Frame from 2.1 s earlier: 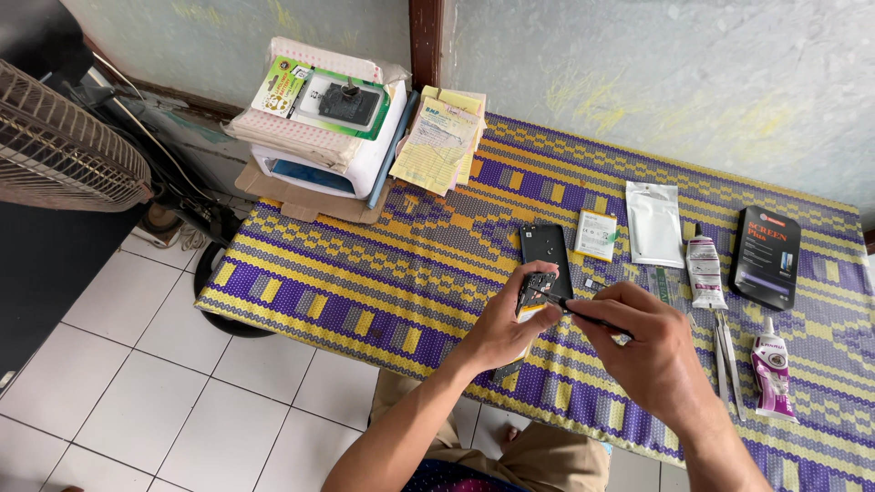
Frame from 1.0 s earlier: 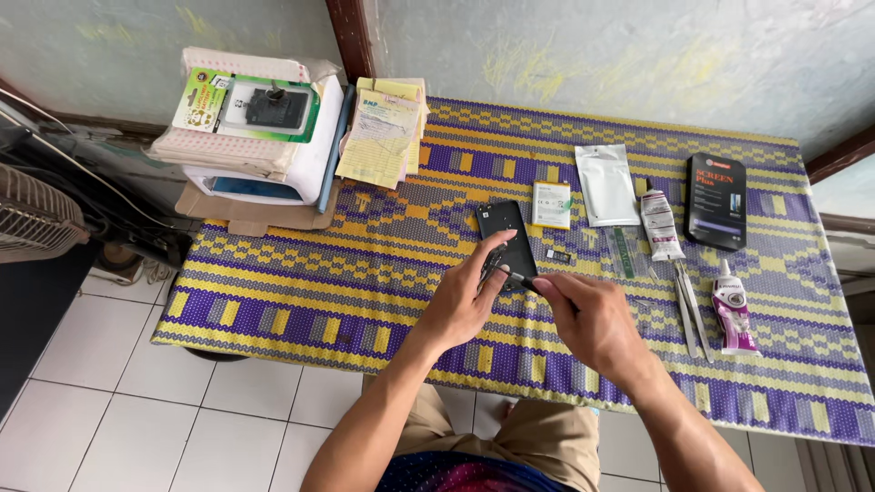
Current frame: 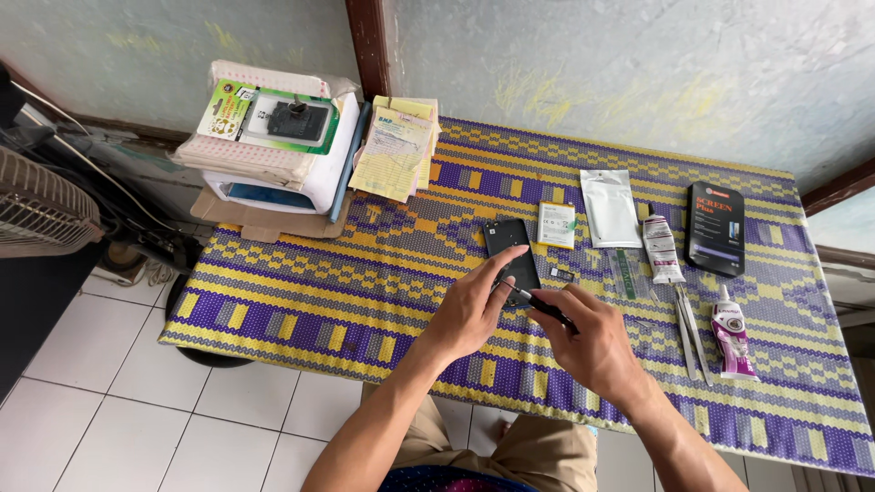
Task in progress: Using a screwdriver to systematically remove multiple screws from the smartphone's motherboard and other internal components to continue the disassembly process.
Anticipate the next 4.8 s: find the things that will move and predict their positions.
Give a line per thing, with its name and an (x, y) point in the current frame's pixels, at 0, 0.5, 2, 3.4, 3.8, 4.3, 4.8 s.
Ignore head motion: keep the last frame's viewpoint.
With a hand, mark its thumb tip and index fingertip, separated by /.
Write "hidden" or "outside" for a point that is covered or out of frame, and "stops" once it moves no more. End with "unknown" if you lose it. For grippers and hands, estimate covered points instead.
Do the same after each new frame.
opened smartphone with exposed battery: (498, 288) hidden (482, 329) (491, 334) (487, 331) (488, 318) (486, 304)
left hand: (510, 288)/(530, 253) (512, 287)/(533, 253) (503, 310)/(499, 273) (506, 300)/(518, 285) (508, 300)/(518, 280) (529, 328)/(521, 282) (517, 302)/(516, 277)
right hand: (536, 318)/(531, 300) (541, 318)/(521, 316) (530, 322)/(536, 307) (531, 325)/(535, 306) (532, 325)/(535, 306) (537, 331)/(540, 282) (538, 322)/(533, 283)

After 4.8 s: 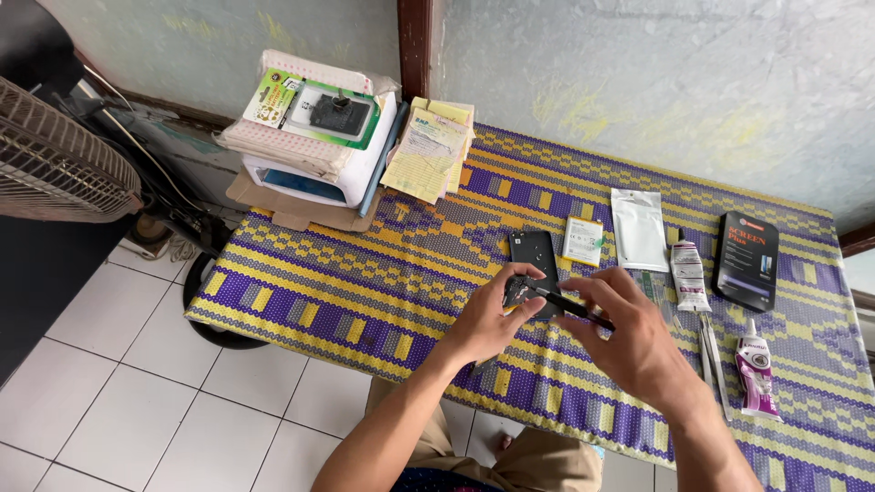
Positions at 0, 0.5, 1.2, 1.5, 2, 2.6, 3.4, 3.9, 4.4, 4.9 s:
opened smartphone with exposed battery: (511, 309) (512, 303) (517, 294) (518, 292) (479, 299) (496, 325) (536, 339) stops
black precision screwdriver: (570, 306) (571, 304) (571, 309) (578, 313) (593, 294) (589, 298) (587, 336) (590, 335) (589, 307) (584, 299)
left hand: (543, 310)/(544, 285) (543, 309)/(544, 286) (538, 291)/(552, 273) (537, 289)/(554, 272) (488, 266)/(490, 238) (514, 304)/(512, 263) (556, 311)/(564, 281) (557, 310)/(564, 279) (577, 334)/(567, 304) (567, 313)/(567, 298)
right hand: (563, 332)/(561, 293) (563, 323)/(560, 302) (556, 330)/(558, 296) (567, 323)/(565, 304) (589, 303)/(590, 292) (584, 304)/(584, 296) (569, 342)/(576, 324) (571, 340)/(574, 321) (587, 323)/(597, 345) (597, 305)/(596, 310)

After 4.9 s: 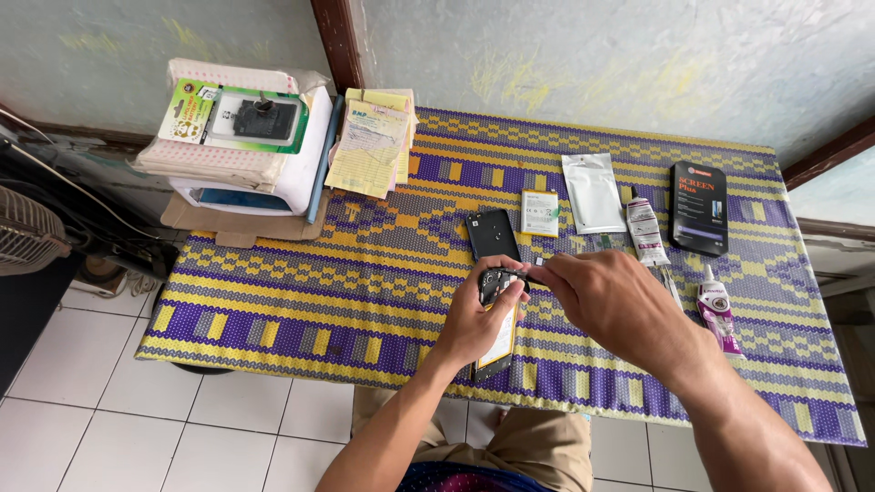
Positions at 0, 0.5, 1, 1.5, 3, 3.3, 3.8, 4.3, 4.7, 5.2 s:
opened smartphone with exposed battery: (496, 324) (492, 321) (488, 314) (461, 280) (440, 315) (454, 315) (480, 320) (484, 318) (488, 316) (481, 312)
black precision screwdriver: (535, 279) (531, 273) (535, 264) (510, 264) (532, 242) (540, 268) (538, 331) (541, 329) (547, 330) (553, 326)
left hand: (523, 295)/(521, 278) (515, 288)/(514, 265) (507, 284)/(505, 251) (476, 272)/(473, 237) (451, 290)/(446, 251) (471, 309)/(458, 246) (502, 311)/(489, 245) (508, 307)/(495, 243) (513, 307)/(501, 243) (513, 305)/(502, 241)
right hand: (547, 283)/(548, 287) (536, 283)/(534, 287) (517, 278)/(524, 287) (514, 283)/(514, 289) (525, 250)/(523, 238) (533, 282)/(533, 268) (525, 342)/(526, 322) (528, 342)/(529, 321) (532, 339)/(532, 321) (536, 337)/(533, 320)

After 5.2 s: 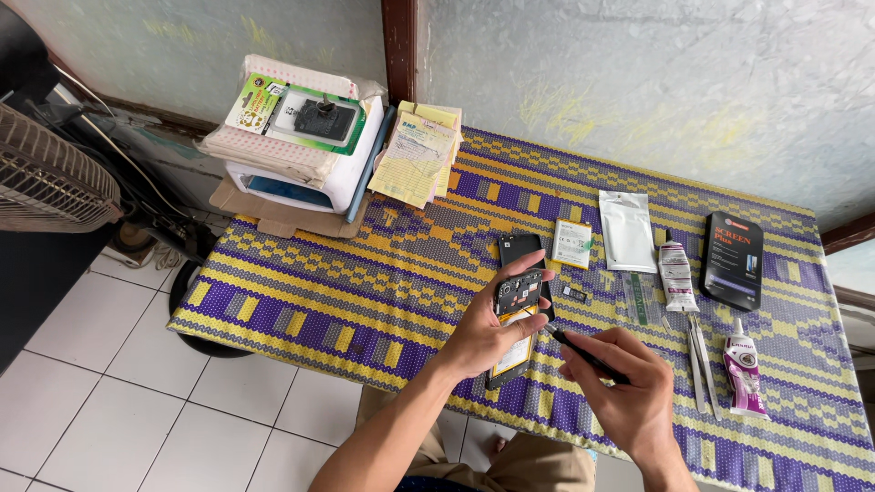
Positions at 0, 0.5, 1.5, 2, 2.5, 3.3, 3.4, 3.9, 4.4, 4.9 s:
opened smartphone with exposed battery: (513, 331) (515, 332) (515, 320) (510, 313) (502, 295) (502, 295) (485, 292) (469, 312) stops
black precision screwdriver: (584, 354) (579, 342) (564, 315) (556, 308) (553, 309) (552, 304) (584, 282) (542, 291) (550, 278) (545, 287)
left hand: (546, 328)/(543, 264) (556, 347)/(552, 271) (534, 308)/(538, 258) (528, 301)/(531, 256) (522, 292)/(530, 250) (518, 296)/(535, 253) (504, 285)/(501, 234) (488, 298)/(473, 250) stops
right hand: (566, 362)/(565, 346) (571, 360)/(567, 340) (564, 326)/(558, 321) (558, 324)/(555, 324) (556, 325)/(548, 314) (554, 315)/(537, 308) (581, 296)/(565, 277) (542, 300)/(528, 270) (532, 285)/(530, 278) (547, 298)/(530, 270)

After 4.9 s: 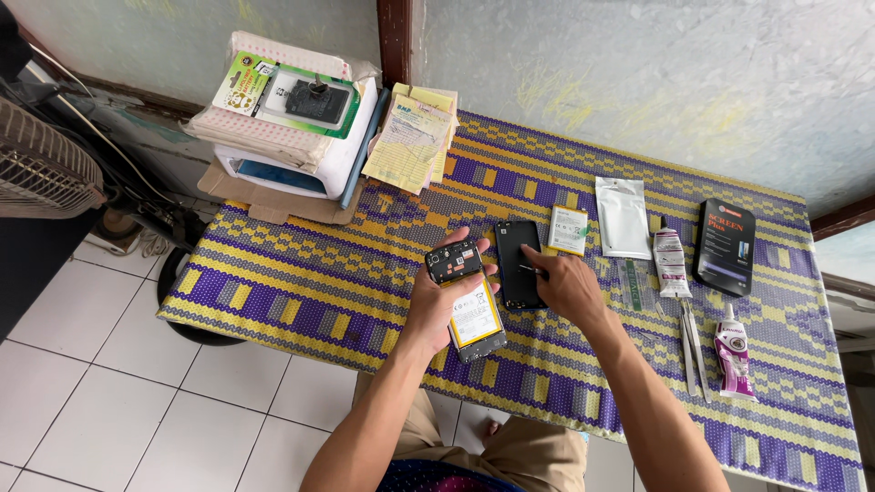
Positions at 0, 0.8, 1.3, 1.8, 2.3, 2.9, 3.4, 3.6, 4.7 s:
opened smartphone with exposed battery: (466, 301) (466, 300) (467, 302) (471, 305) (508, 330) (524, 336) (524, 333) (523, 331) (511, 324)
black precision screwdriver: (544, 273) (564, 269) (559, 294) (570, 293) (587, 330) (606, 338) (608, 337) (605, 334) (614, 329)
left hand: (484, 286)/(469, 238) (484, 287)/(469, 239) (486, 287)/(471, 240) (490, 293)/(478, 245) (535, 330)/(540, 277) (552, 340)/(563, 290) (552, 339)/(564, 288) (551, 335)/(560, 285) (543, 308)/(538, 272)
right hand: (546, 285)/(529, 257) (557, 282)/(552, 259) (555, 305)/(555, 292) (567, 305)/(563, 291) (573, 345)/(576, 332) (591, 347)/(596, 336) (592, 350)/(594, 338) (592, 345)/(592, 334) (600, 339)/(600, 325)

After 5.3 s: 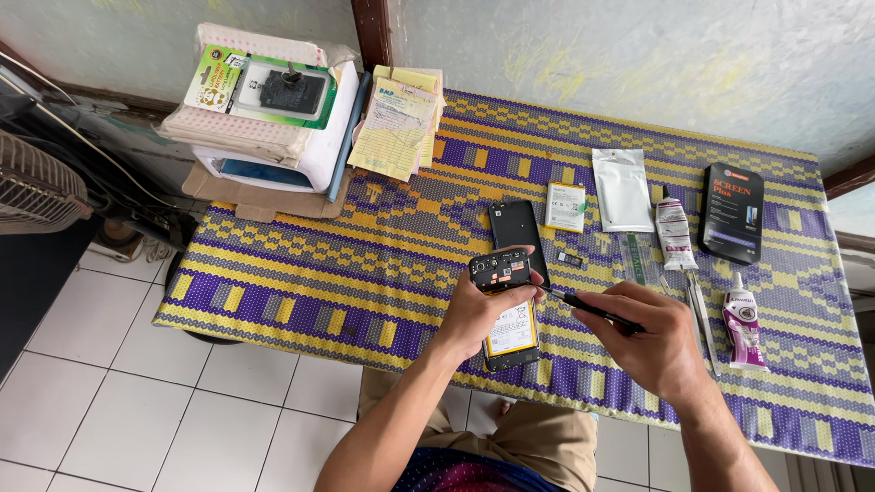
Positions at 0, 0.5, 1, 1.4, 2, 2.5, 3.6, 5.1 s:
opened smartphone with exposed battery: (506, 312) (507, 312) (507, 300) (499, 289) (496, 283) (490, 280) (486, 280) (509, 331)
black precision screwdriver: (591, 309) (586, 307) (562, 291) (559, 278) (560, 285) (553, 284) (569, 281) (576, 316)
left hand: (537, 303)/(534, 259) (536, 305)/(534, 263) (533, 286)/(533, 252) (524, 276)/(520, 241) (520, 274)/(517, 236) (516, 274)/(516, 237) (510, 275)/(508, 239) (534, 325)/(536, 257)
right hand: (582, 317)/(575, 308) (583, 318)/(576, 309) (557, 309)/(579, 323) (557, 301)/(568, 297) (553, 307)/(552, 273) (549, 302)/(546, 277) (572, 296)/(548, 277) (566, 328)/(564, 308)

